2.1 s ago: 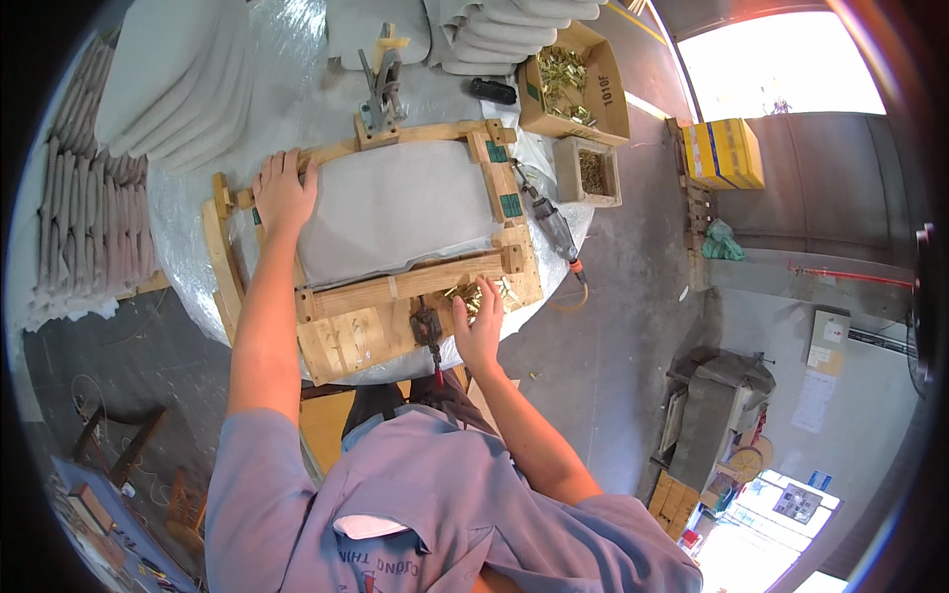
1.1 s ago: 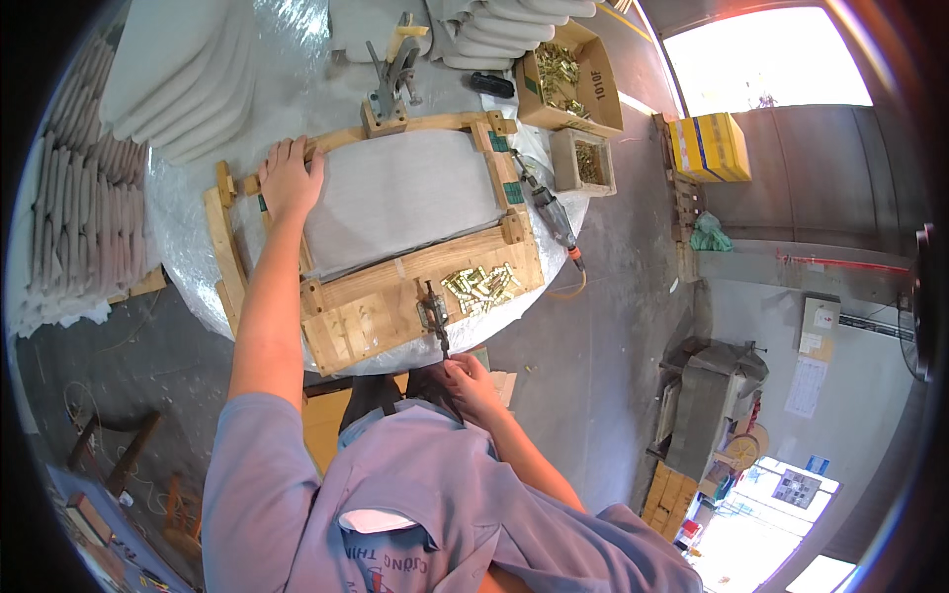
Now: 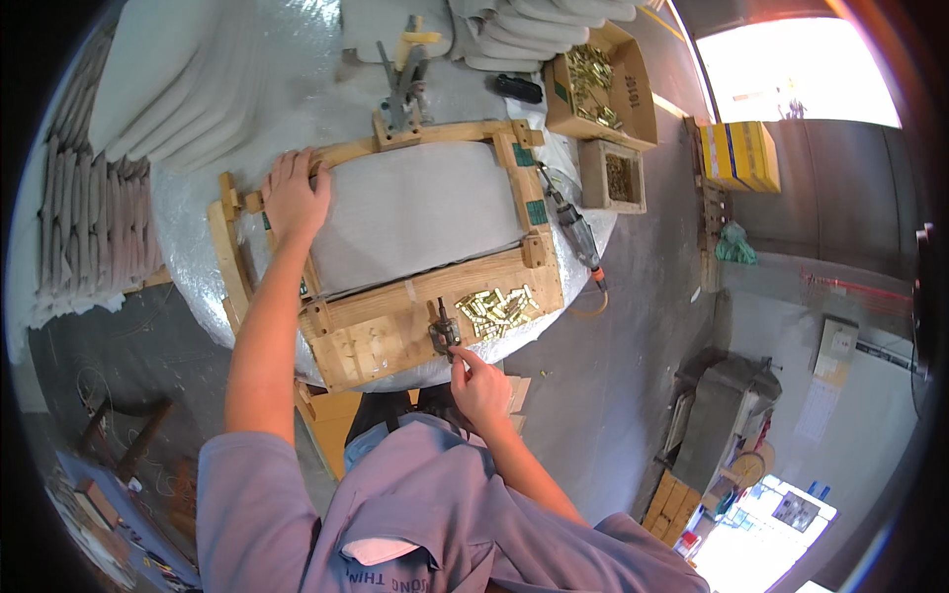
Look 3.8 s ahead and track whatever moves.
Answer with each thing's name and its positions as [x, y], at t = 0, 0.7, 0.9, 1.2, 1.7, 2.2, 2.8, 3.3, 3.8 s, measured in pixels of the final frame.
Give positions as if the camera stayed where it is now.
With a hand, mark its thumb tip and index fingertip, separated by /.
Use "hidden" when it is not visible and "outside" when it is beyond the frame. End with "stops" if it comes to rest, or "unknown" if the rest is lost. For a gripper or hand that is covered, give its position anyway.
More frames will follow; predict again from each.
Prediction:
left hand: [322, 166]/[308, 148] [393, 296]/[389, 275] [394, 312]/[388, 281] [386, 310]/[377, 280] [384, 299]/[376, 271] [387, 297]/[377, 272] [356, 234]/[329, 202] [352, 206]/[317, 170] [361, 217]/[328, 184]
right hand: [454, 362]/[455, 352] [445, 360]/[444, 356] [442, 366]/[443, 361] [448, 381]/[453, 372] [408, 313]/[420, 309] [398, 290]/[410, 284] [402, 276]/[414, 277] [406, 280]/[416, 282] [400, 296]/[412, 296]

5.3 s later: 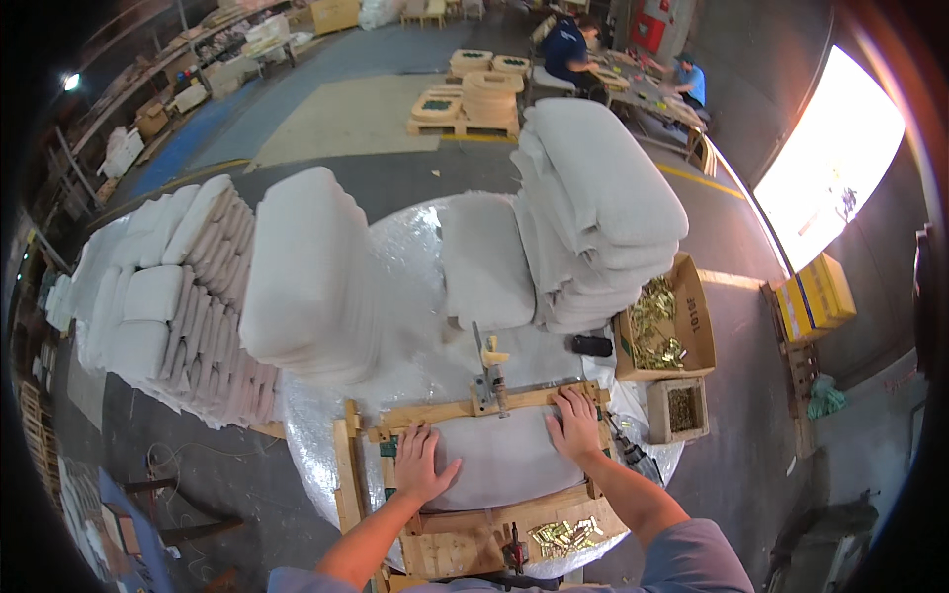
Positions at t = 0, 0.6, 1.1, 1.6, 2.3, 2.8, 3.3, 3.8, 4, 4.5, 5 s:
long curved wooden bar with holes: [348, 486] [348, 486] [348, 486] [348, 486] [348, 486] [348, 486] [343, 506] [470, 467] [479, 429] [492, 415] [487, 426]
large toggle clamp with yellowish handle: [491, 380] [491, 380] [491, 380] [491, 380] [491, 380] [488, 383] [480, 385] [477, 390] [472, 392] [464, 398] [464, 400]
left hand: [457, 460]/[436, 430] [452, 417]/[431, 403] [452, 415]/[432, 405] [444, 414]/[428, 406] [436, 415]/[427, 409] [391, 486]/[365, 468] [366, 571]/[343, 568] [385, 500]/[371, 484] [431, 449]/[427, 430] [509, 435]/[497, 408] [501, 446]/[489, 422]
right hand: [550, 419]/[558, 396] [555, 398]/[556, 384] [553, 397]/[557, 386] [550, 396]/[553, 387] [473, 319]/[476, 318] [469, 315]/[483, 320] [456, 316]/[473, 314] stops

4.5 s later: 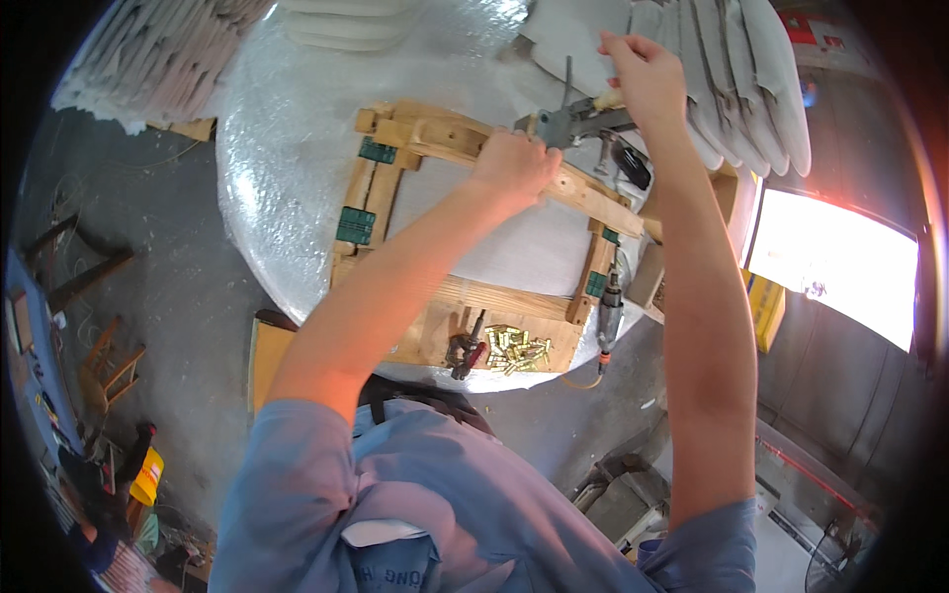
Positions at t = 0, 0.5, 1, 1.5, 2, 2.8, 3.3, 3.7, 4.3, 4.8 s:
long curved wooden bar with holes: [526, 169] [513, 179] [515, 180] [510, 172] [506, 172] [510, 176] [515, 181] [528, 182] [547, 188] [547, 188]
large toggle clamp with yellowish handle: [575, 123] [576, 125] [573, 122] [579, 133] [576, 127] [578, 143] [579, 151] stops
left hand: [534, 203]/[537, 164] [517, 210]/[517, 175] [517, 205]/[519, 172] [520, 198]/[526, 175] [526, 186]/[532, 172] [518, 205]/[522, 169] [349, 135]/[337, 153] [344, 127]/[327, 143] [421, 358]/[417, 353] [386, 345]/[381, 339]
right hand: [603, 37]/[602, 53] [599, 35]/[598, 51] [591, 32]/[592, 48] [593, 31]/[600, 34] [589, 34]/[589, 47] [575, 44]/[565, 61] [615, 234]/[617, 233] [613, 232]/[614, 231] [537, 364]/[541, 358] [530, 352]/[547, 338]

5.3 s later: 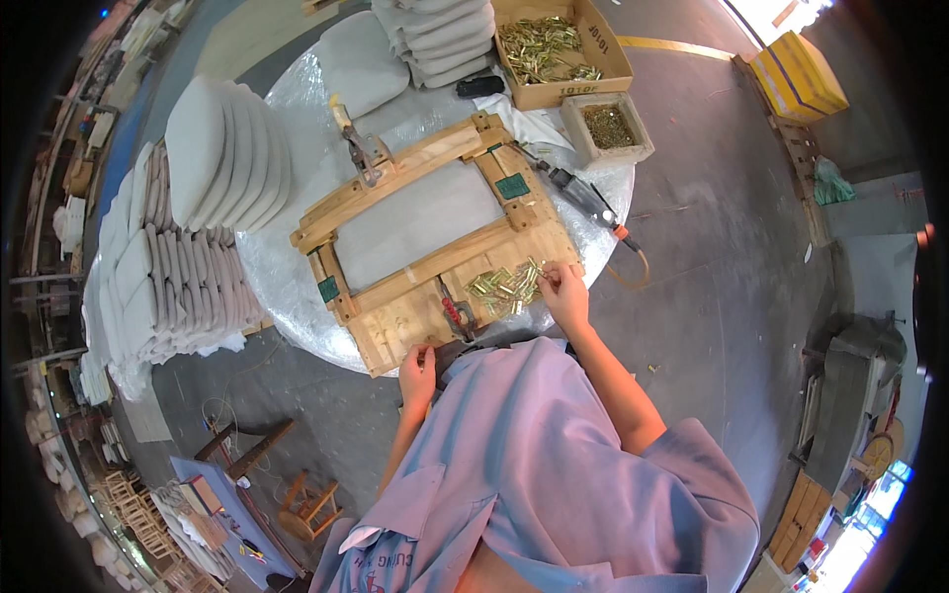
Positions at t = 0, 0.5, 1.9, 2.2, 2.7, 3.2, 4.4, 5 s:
right hand: [540, 280]/[548, 271] [543, 261]/[553, 264] [542, 260]/[550, 264] [543, 260]/[552, 260] [550, 239]/[559, 241] [546, 267]/[549, 262] [594, 234]/[550, 226] [592, 236]/[546, 230]

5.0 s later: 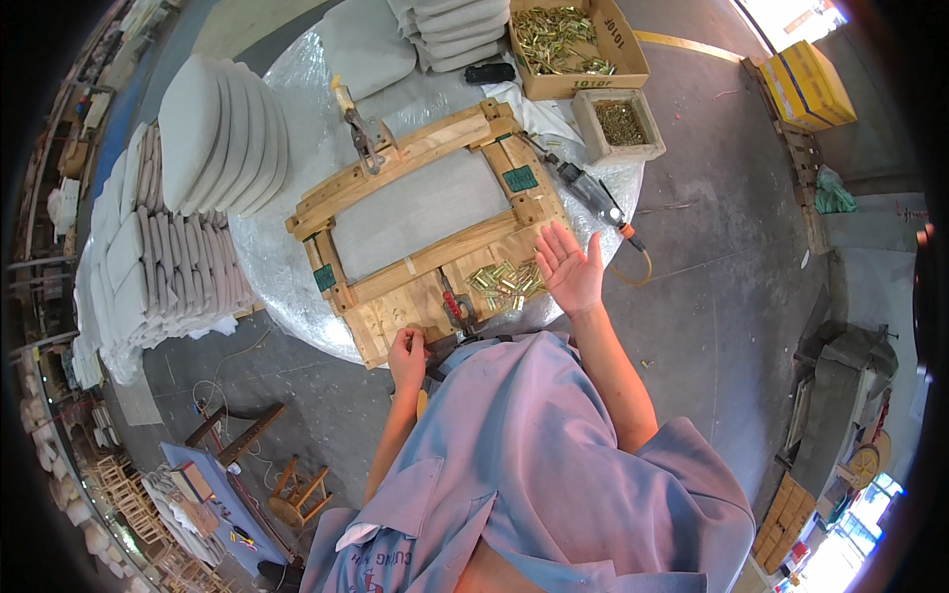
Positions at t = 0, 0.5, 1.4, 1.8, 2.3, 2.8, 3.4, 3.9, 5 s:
right hand: [599, 234]/[552, 225] [597, 234]/[551, 226] [576, 234]/[584, 269] [585, 257]/[591, 290] [564, 257]/[579, 282] [553, 272]/[569, 284] [552, 274]/[564, 287] [554, 272]/[565, 286] [618, 241]/[584, 222]

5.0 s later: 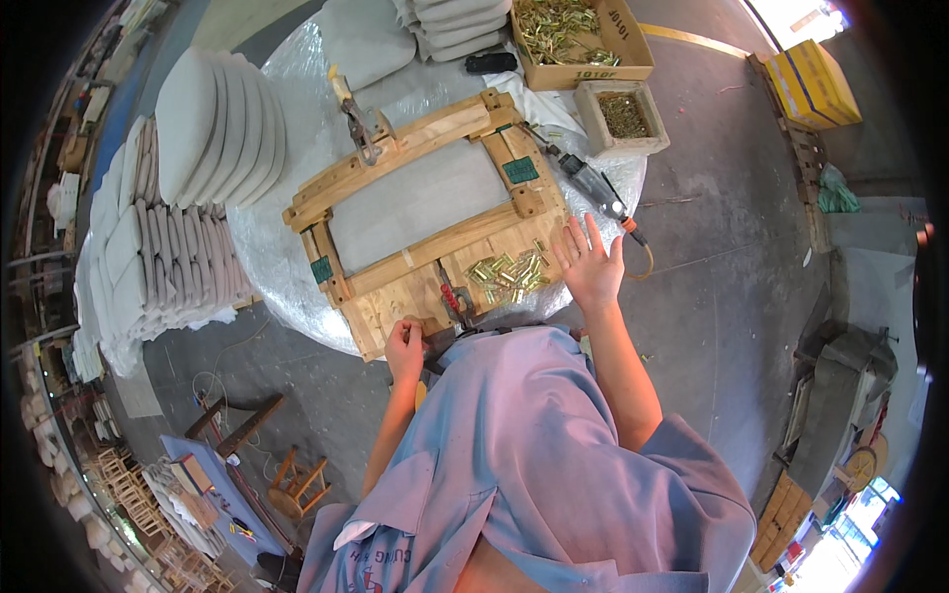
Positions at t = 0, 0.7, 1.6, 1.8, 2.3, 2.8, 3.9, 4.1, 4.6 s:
left hand: [416, 323]/[418, 329] [494, 314]/[469, 275] [468, 298]/[461, 291] [426, 303]/[426, 304] [411, 318]/[412, 320] [440, 287]/[445, 290] [415, 316]/[418, 322] stops
right hand: [619, 235]/[584, 215] [676, 233]/[545, 180] [599, 229]/[565, 195] [563, 250]/[567, 246] [548, 255]/[559, 254] [514, 279]/[515, 269] [557, 254]/[560, 251] stops

